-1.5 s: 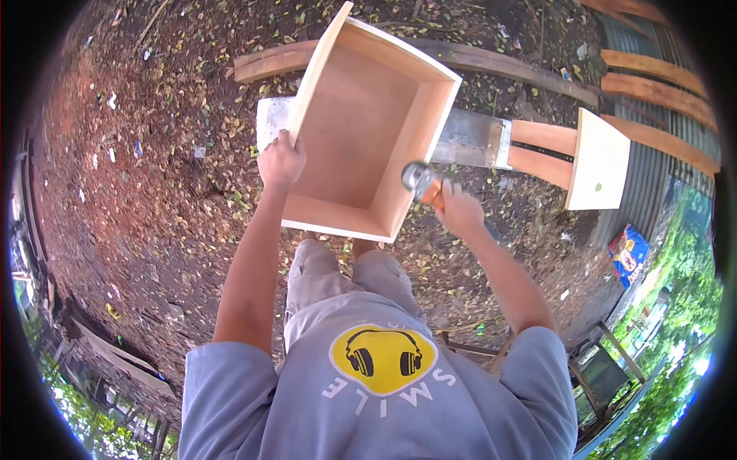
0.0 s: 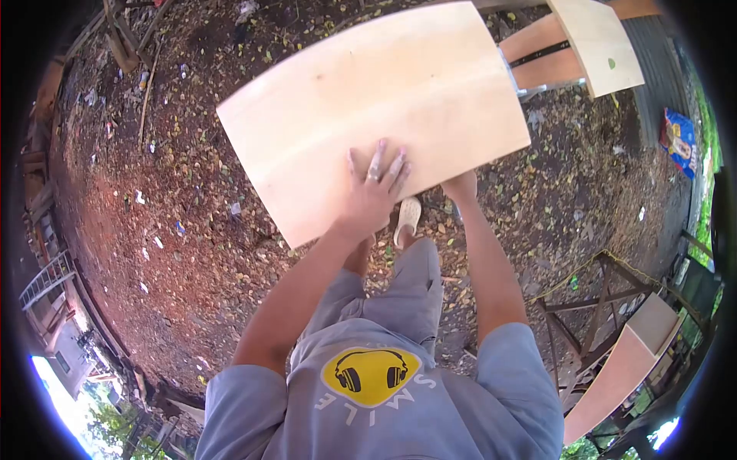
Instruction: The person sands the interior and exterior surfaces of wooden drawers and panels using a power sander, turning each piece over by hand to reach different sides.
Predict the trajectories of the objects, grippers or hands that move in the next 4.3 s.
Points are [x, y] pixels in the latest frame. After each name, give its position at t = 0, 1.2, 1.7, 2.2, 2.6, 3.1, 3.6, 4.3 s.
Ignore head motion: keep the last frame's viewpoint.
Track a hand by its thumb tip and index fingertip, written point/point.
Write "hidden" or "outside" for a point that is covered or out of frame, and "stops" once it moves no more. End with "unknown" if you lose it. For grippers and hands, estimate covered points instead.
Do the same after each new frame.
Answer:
orange and grey power sander: [458, 207] hidden hidden hidden [353, 157] [366, 162] [378, 166] [363, 157]
wooden drawer with wide front panel: [374, 121] hidden hidden hidden [332, 167] [343, 160] [347, 147] [347, 149]

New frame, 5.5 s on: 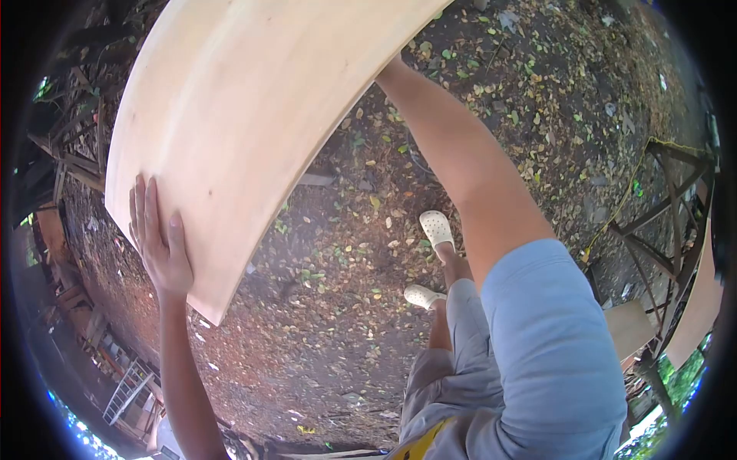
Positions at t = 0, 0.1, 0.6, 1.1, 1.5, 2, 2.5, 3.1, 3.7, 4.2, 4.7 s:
orange and grey power sander: hidden hidden [382, 92] [301, 218] [286, 244] [292, 214] [292, 213] [332, 242] [509, 269] [583, 261] [639, 245]
wooden drawer with wide front panel: [236, 115] [237, 117] [240, 151] [218, 167] [215, 166] [222, 164] [214, 165] [221, 155] [242, 83] [240, 60] [240, 60]
left hand: [173, 215]/[151, 180] [172, 215]/[151, 179] [173, 212]/[151, 180] [172, 210]/[149, 180] [173, 209]/[150, 179] [173, 213]/[152, 181] [168, 211]/[149, 179] [168, 209]/[148, 178] [173, 213]/[151, 183] [171, 214]/[147, 188] [409, 135]/[384, 100]
right hand: [350, 43]/[354, 10] [358, 55]/[354, 24] [390, 117]/[402, 89] [297, 229]/[297, 211] [278, 257]/[278, 242] [287, 225]/[291, 216] [254, 194]/[262, 191] [328, 256]/[330, 243] [504, 267]/[503, 264] [582, 252]/[579, 251] [641, 224]/[637, 226]

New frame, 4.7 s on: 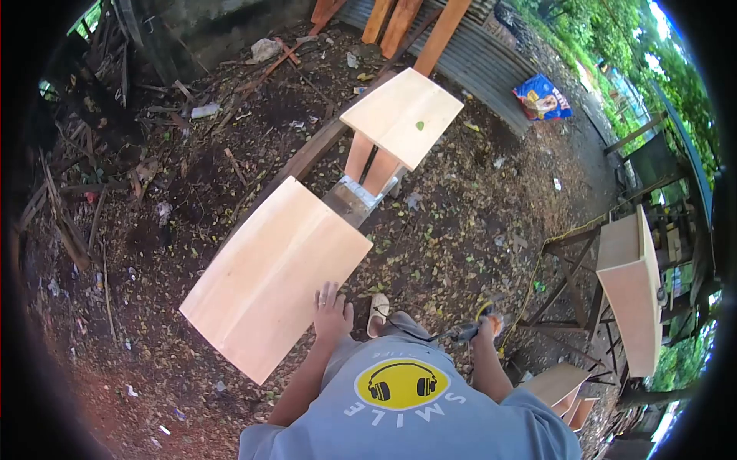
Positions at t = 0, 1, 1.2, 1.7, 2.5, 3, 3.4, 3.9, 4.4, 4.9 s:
orange and grey power sander: [484, 327] [523, 268] [523, 252] [522, 198] [428, 109] [371, 105] [389, 102] [407, 100] [434, 123] [472, 168]
wooden drawer with black slide rail: [395, 127] [398, 122] [400, 112] [401, 119] [398, 148] [399, 151] [393, 150] [395, 151] [397, 153] [396, 159]
left hand: [348, 307]/[341, 297] [419, 149]/[419, 130] [423, 130]/[421, 111] [403, 103]/[392, 90] [400, 165]/[382, 158] [391, 162]/[376, 161] stops
right hand: [479, 317]/[481, 318] [521, 262]/[521, 265] [522, 244]/[523, 247] [518, 194]/[518, 197] [426, 113]/[429, 108] [373, 111]/[376, 104] [389, 107]/[395, 102] [407, 105]/[413, 101] [435, 129]/[441, 126] [471, 174]/[478, 170]

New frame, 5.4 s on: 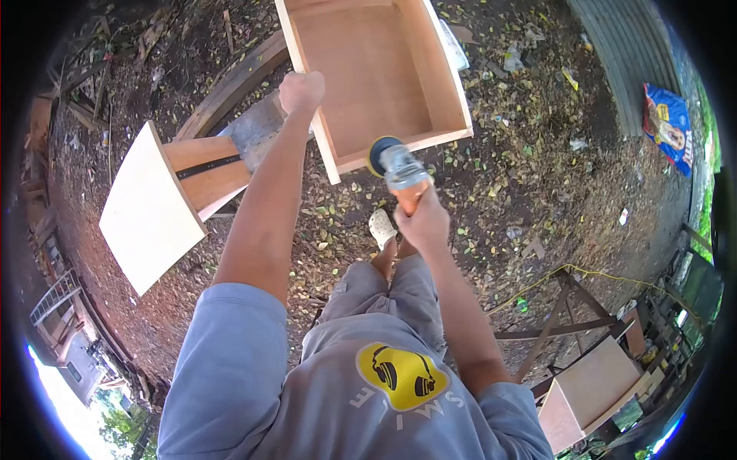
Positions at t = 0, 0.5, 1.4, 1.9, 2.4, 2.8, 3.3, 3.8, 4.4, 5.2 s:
orange and grey power sander: [407, 186] [429, 179] [435, 202] [410, 184] [484, 152] [484, 110] [483, 120] [465, 38] outside outside
wooden drawer with black slide rail: [371, 78] [369, 77] [368, 76] [369, 70] [368, 66] [370, 72] [369, 65] [365, 57] [363, 54] [360, 53]
right hand: [403, 205]/[424, 186] [422, 197]/[445, 183] [429, 217]/[447, 207] [408, 207]/[431, 189] [474, 163]/[495, 164] [474, 125]/[494, 123] [473, 137]/[494, 138] [457, 50]/[479, 49] outside outside

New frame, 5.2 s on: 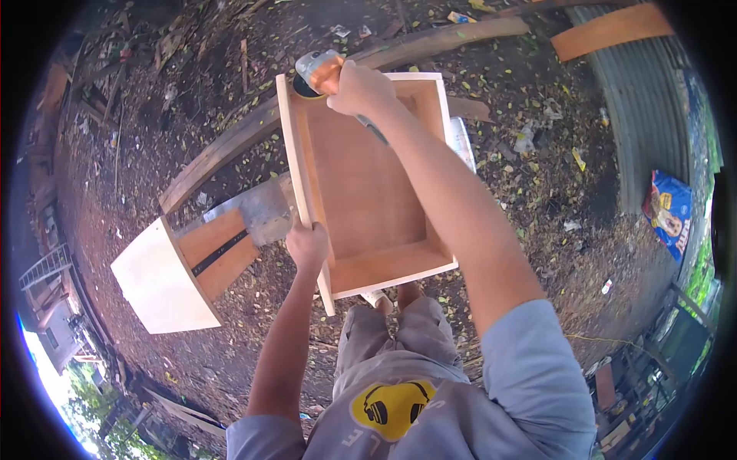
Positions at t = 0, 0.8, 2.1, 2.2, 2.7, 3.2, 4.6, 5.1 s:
orange and grey power sander: [328, 79] [477, 101] [480, 299] [481, 303] [440, 315] [380, 322] [458, 285] [475, 269]
wooden drawer with black slide rail: [366, 187] [369, 188] [374, 200] [377, 199] [371, 210] [373, 203] [370, 204] [373, 198]
left hand: [313, 225]/[305, 217] [311, 224]/[304, 217] [311, 214]/[303, 211] [310, 212]/[302, 210] [312, 211]/[304, 210] [310, 208]/[300, 205] [314, 218]/[305, 211] [314, 222]/[307, 212]
right hand: [342, 100]/[354, 80] [466, 91]/[468, 95] [473, 297]/[473, 296] [473, 301]/[474, 300] [427, 326]/[445, 317] [379, 332]/[396, 320] [454, 302]/[472, 288] [487, 282]/[490, 258]

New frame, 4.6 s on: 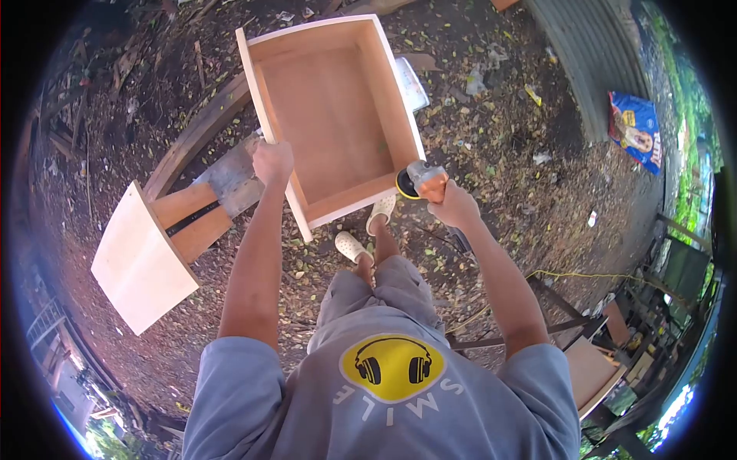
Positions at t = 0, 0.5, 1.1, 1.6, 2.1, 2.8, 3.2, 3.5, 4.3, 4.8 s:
orange and grey power sander: [433, 189] [446, 170] [390, 31] [291, 49] [330, 48] [373, 46] [481, 165] [518, 226] [509, 238] [512, 267]
wooden drawer with black slide rail: [329, 124] [330, 116] [328, 106] [328, 106] [326, 110] [326, 106] [327, 107] [330, 110] [336, 115] [329, 116]
left hand: [278, 144]/[269, 145] [278, 147]/[271, 144] [280, 150]/[268, 145] [279, 150]/[266, 146] [278, 151]/[268, 149] [277, 151]/[267, 149] [278, 145]/[262, 143] [292, 176]/[274, 174] [345, 235]/[336, 212] [359, 208]/[358, 205]
right hand: [434, 206]/[448, 191] [462, 181]/[458, 154] [406, 42]/[407, 26] [289, 64]/[304, 48] [321, 59]/[340, 49] [357, 53]/[382, 44] [471, 174]/[483, 162] [509, 224]/[515, 222] [500, 238]/[507, 237] [499, 271]/[503, 273]

